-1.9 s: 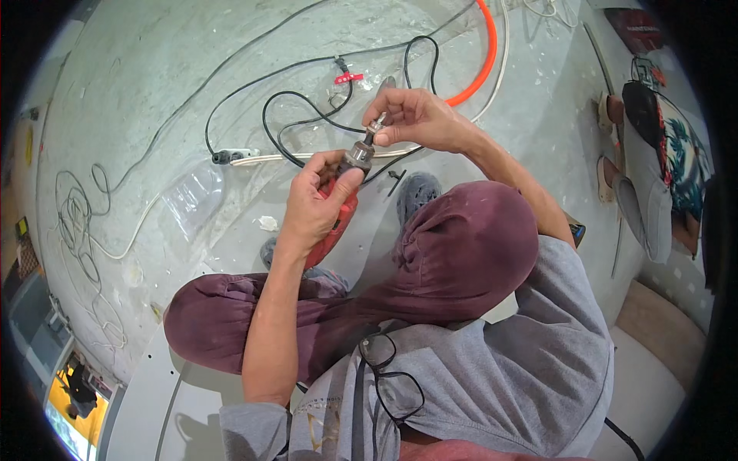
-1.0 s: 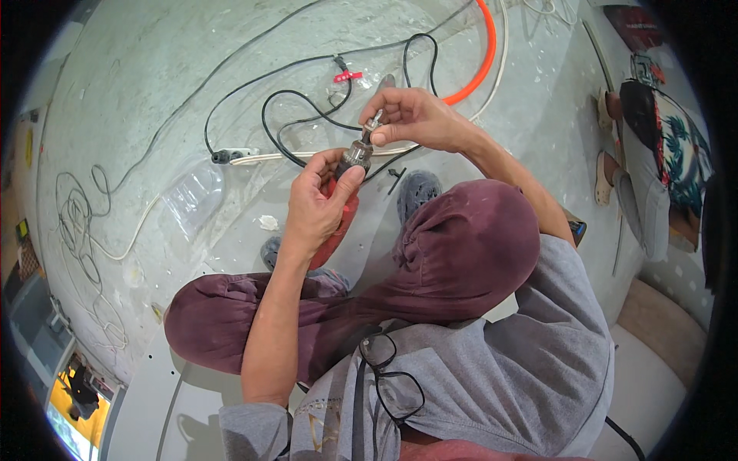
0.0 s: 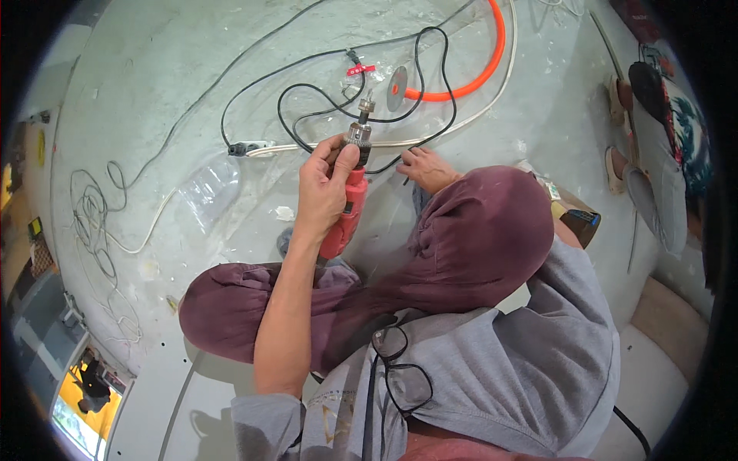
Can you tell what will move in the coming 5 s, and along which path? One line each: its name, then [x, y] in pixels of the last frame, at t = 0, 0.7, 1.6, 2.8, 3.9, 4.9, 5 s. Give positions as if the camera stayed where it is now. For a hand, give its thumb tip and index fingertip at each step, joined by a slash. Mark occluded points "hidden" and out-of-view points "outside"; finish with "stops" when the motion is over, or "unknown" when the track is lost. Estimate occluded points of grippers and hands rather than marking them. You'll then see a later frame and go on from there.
red electric drill: [349, 198] [341, 204] [264, 250] [253, 265] [243, 272] stops
black chuck key: [408, 175] [407, 135] [285, 55] [70, 261] [68, 288] [58, 298] [54, 305]
metal hole saw bit: [367, 106] [344, 105] [153, 154] [131, 178] [133, 186] [139, 185] [142, 182]
left hand: [353, 146]/[355, 135] [350, 149]/[341, 139] [221, 233]/[202, 176] [184, 269]/[189, 170] [181, 265]/[161, 176] [177, 259]/[157, 182] [196, 263]/[176, 171]
right hand: [410, 175]/[405, 172] [412, 124]/[402, 122] [367, 87]/[345, 68] [236, 169]/[201, 168] [252, 194]/[210, 203] [234, 214]/[189, 214] [233, 225]/[181, 210]

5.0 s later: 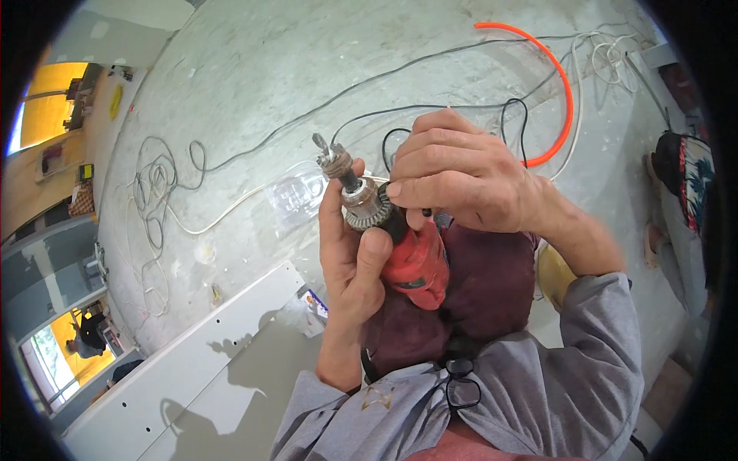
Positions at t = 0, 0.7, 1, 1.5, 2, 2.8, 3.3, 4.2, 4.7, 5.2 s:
black chuck key: [387, 192] [377, 216] [396, 198] [407, 181] [407, 177] [408, 181] [389, 185] [425, 159] [398, 178] [399, 184]
metal hole saw bit: [334, 160] [311, 189] [334, 169] [339, 159] [339, 153] [338, 153] [314, 156] [346, 143] stops
left hand: [383, 235]/[355, 165] [339, 232]/[333, 192] [370, 248]/[339, 172] [400, 238]/[346, 182] [381, 244]/[352, 161] [384, 229]/[365, 157] [381, 229]/[331, 166] [389, 219]/[365, 155] stops
right hand: [415, 217]/[395, 192] [392, 191]/[393, 199] [419, 183]/[406, 185] [432, 176]/[420, 175] [431, 183]/[422, 168] [436, 191]/[427, 183] [419, 216]/[412, 205] [448, 164]/[441, 149] [429, 181]/[415, 172] [425, 194]/[408, 185]

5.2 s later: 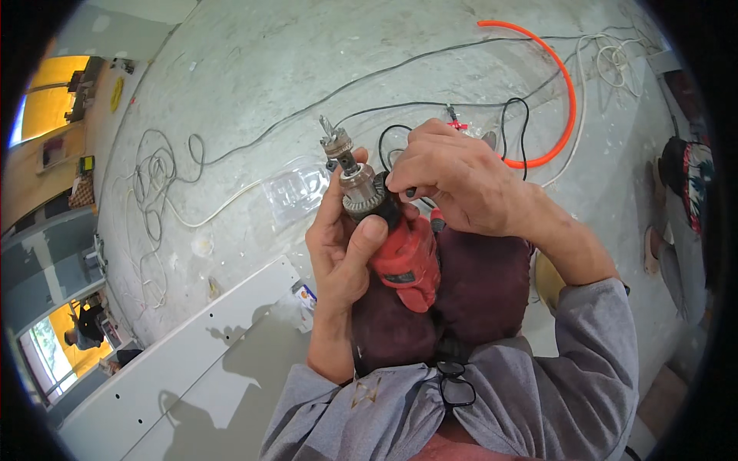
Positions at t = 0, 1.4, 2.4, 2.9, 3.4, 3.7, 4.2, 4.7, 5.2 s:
black chuck key: [389, 183] [386, 182] [406, 172] [412, 171] [396, 179] [395, 178] [381, 176] [388, 198] [387, 206]
metal hole saw bit: [336, 142] [336, 142] [337, 137] [340, 137] [346, 133] [346, 131] [342, 130] [339, 133] [339, 139]
left hand: [378, 217]/[358, 154] [387, 200]/[337, 156] [389, 224]/[356, 154] [384, 214]/[368, 152] [382, 215]/[362, 154] [387, 216]/[369, 158] [390, 210]/[366, 156] [343, 182]/[363, 152] [346, 174]/[377, 167]
right hand: [416, 193]/[397, 184] [404, 183]/[392, 173] [432, 179]/[422, 167] [438, 185]/[428, 164] [420, 193]/[410, 180] [422, 188]/[410, 179] [409, 200]/[398, 190] [393, 212]/[392, 190] [382, 210]/[388, 194]

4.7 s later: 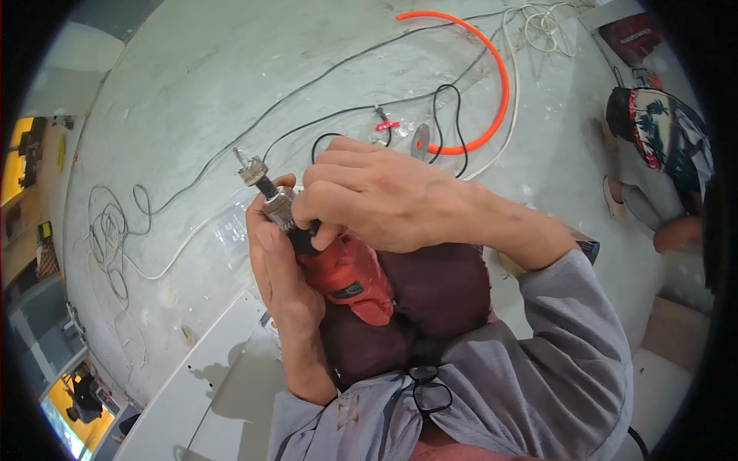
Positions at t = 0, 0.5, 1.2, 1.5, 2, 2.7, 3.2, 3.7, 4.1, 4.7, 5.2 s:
red electric drill: [340, 267] [344, 277] [344, 282] [348, 274] [346, 270] [339, 270] [338, 271] [338, 267] [337, 266] [334, 266] [334, 257]
black chuck key: [312, 227] [314, 235] [322, 242] [315, 237] [335, 186] [330, 194] [327, 204] [323, 201] [338, 208] [325, 218] [312, 213]
metal hole saw bit: [253, 171] [255, 176] [261, 182] [260, 174] [280, 165] [272, 166] [272, 166] [277, 162] [266, 166] [257, 176] [257, 165]
left hand: [262, 222]/[283, 182] [267, 211]/[299, 195] [279, 216]/[295, 191] [338, 234]/[278, 194] [340, 237]/[300, 192] [331, 236]/[292, 187] [311, 241]/[296, 184] [316, 237]/[300, 183] [288, 207]/[307, 174] [280, 203]/[302, 187] [279, 198]/[304, 180]
right hand: [321, 240]/[314, 219] [311, 239]/[310, 224] [321, 243]/[316, 237] [326, 242]/[319, 226] [360, 191]/[345, 178] [358, 197]/[341, 186] [355, 210]/[333, 204] [351, 214]/[327, 212] [353, 212]/[320, 210] [323, 224]/[304, 210] [316, 209]/[309, 196]

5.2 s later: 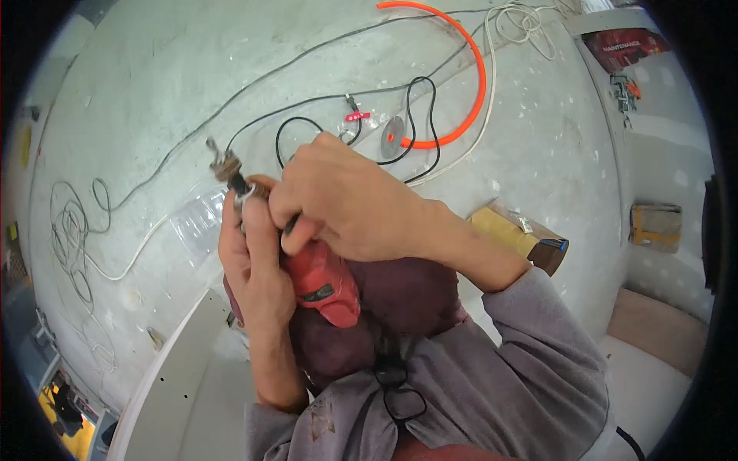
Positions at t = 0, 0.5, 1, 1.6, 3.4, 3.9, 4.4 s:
red electric drill: [315, 271] [321, 270] [287, 267] [367, 107] hidden hidden [611, 124]
black chuck key: [291, 224] [428, 176] [460, 167] [472, 183] stops
metal hole saw bit: [225, 166] [197, 176] [107, 177] hidden hidden hidden hidden
left hand: [252, 206]/[278, 182] [302, 227]/[255, 181] [228, 205]/[184, 163] outside [257, 184]/[243, 181] [333, 129]/[316, 124] [354, 122]/[347, 119]
right hand: [293, 217]/[288, 206] [457, 107]/[457, 104] [464, 166]/[465, 157] [405, 177]/[405, 79] unknown

